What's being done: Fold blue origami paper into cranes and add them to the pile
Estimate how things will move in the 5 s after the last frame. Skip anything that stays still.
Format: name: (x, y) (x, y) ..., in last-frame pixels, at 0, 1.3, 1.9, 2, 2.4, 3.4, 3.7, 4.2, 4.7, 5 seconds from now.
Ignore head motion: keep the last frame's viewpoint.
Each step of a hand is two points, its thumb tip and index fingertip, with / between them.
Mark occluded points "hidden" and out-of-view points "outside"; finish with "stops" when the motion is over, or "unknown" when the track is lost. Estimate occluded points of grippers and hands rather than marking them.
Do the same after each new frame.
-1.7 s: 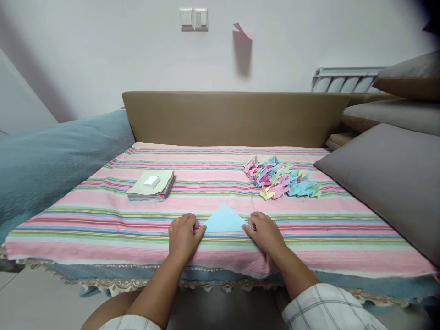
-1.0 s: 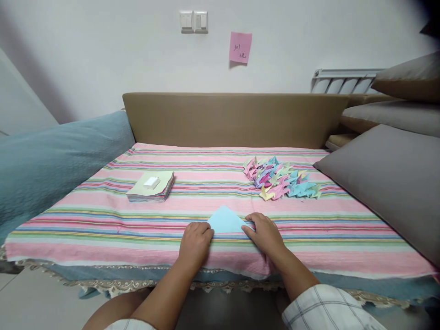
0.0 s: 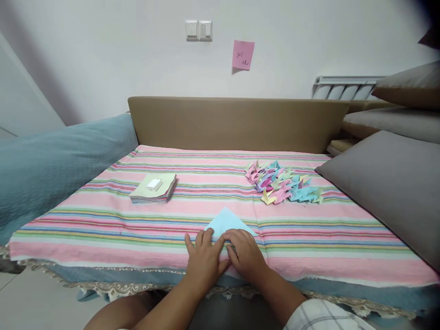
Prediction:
left hand: (224, 258)/(225, 236) (229, 260)/(229, 236) (228, 260)/(231, 236) (229, 260)/(231, 236) (227, 260)/(228, 236) (200, 235)/(199, 241) (197, 235)/(195, 241) (205, 234)/(202, 229) (208, 234)/(209, 223) (206, 234)/(206, 233)
right hand: (230, 245)/(222, 240) (246, 238)/(244, 242) (248, 236)/(248, 239) (248, 237)/(247, 239) (248, 237)/(247, 238) (248, 237)/(248, 239) (248, 237)/(248, 239) (249, 237)/(248, 239) (249, 236)/(248, 239) (249, 236)/(248, 226)

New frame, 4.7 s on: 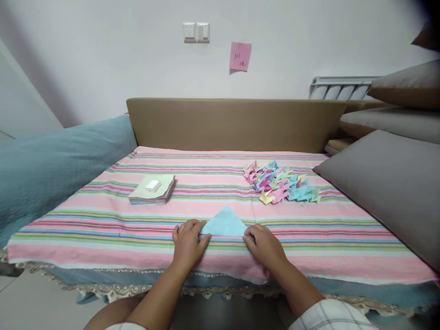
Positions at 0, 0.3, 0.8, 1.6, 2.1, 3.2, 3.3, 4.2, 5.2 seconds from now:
light blue origami paper: (225, 224) (226, 225) (227, 227) (230, 232) (230, 226) (227, 230) (227, 229) (226, 230) (224, 223)
left hand: (207, 234)/(207, 224) (205, 234)/(205, 234) (201, 236)/(206, 235) (206, 238)/(215, 232) (224, 250)/(228, 247) (202, 233)/(210, 232) (202, 233)/(210, 233) (198, 235)/(206, 233) (204, 234)/(205, 235)
right hand: (247, 237)/(247, 239) (248, 236)/(247, 227) (246, 237)/(245, 230) (251, 231)/(251, 231) (252, 229)/(246, 228) (244, 243)/(241, 248) (245, 239)/(241, 240) (249, 238)/(246, 233) (249, 232)/(246, 233)

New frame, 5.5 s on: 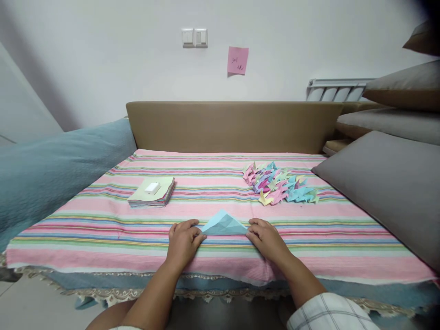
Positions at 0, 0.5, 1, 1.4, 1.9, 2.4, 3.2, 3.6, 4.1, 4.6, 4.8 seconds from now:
left hand: (204, 235)/(202, 238) (204, 231)/(200, 237) (204, 230)/(199, 237) (208, 233)/(213, 227) (231, 260)/(229, 234) stops
right hand: (248, 233)/(247, 235) (244, 229)/(248, 233) (244, 228)/(251, 234) (244, 229)/(249, 229) (244, 229)/(247, 226) (251, 230)/(247, 227) (230, 246)/(224, 237) (231, 244)/(226, 238) (251, 232)/(245, 232) (262, 228)/(253, 227) (249, 237)/(237, 234)

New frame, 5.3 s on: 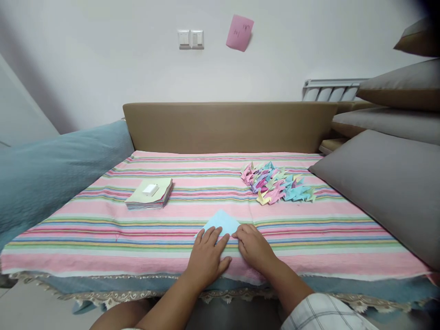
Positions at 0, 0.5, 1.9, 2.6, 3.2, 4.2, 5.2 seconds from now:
light blue origami paper: (223, 223) (223, 224) (220, 225) (221, 226) (221, 225) (222, 222) (223, 236)
left hand: (230, 258)/(230, 236) (225, 256)/(222, 237) (229, 262)/(232, 248) (201, 246)/(201, 246) (196, 234)/(195, 236) (200, 235)/(202, 237) (200, 245)/(210, 243)
right hand: (242, 240)/(231, 238) (241, 239)/(232, 238) (241, 239)/(232, 238) (241, 239)/(232, 238) (241, 239)/(232, 239) (247, 232)/(245, 232) (251, 238)/(240, 238)

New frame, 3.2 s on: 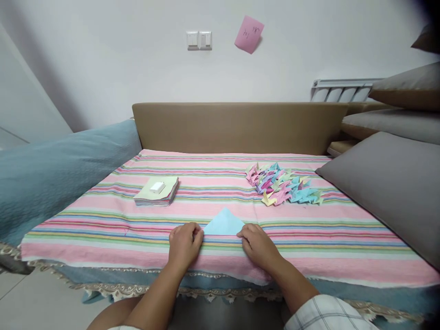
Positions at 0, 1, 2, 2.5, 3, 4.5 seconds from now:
light blue origami paper: (225, 224) (227, 221) (228, 234) (227, 230) stops
left hand: (201, 231)/(200, 233) (205, 233)/(207, 234) (205, 242)/(214, 241) (228, 266)/(235, 253) (216, 251)/(222, 253) (206, 239)/(211, 235)
right hand: (245, 238)/(237, 238) (252, 232)/(250, 232) (256, 238)/(245, 237) (255, 237)/(244, 237) (240, 252)/(237, 236) (251, 240)/(240, 234)

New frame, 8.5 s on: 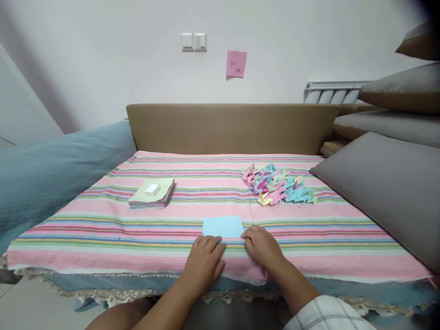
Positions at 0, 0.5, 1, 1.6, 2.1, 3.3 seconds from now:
light blue origami paper: (223, 226) (224, 228) (223, 227) (223, 227) (224, 240) (224, 237)
left hand: (223, 260)/(228, 246) (206, 243)/(205, 247) (205, 233)/(203, 227) (202, 237)/(205, 238) (200, 242)/(208, 245) (205, 247)/(213, 250)
right hand: (249, 238)/(242, 238) (250, 239)/(242, 238) (249, 238)/(242, 239) (245, 236)/(243, 222) (253, 243)/(237, 243) (243, 234)/(237, 230)

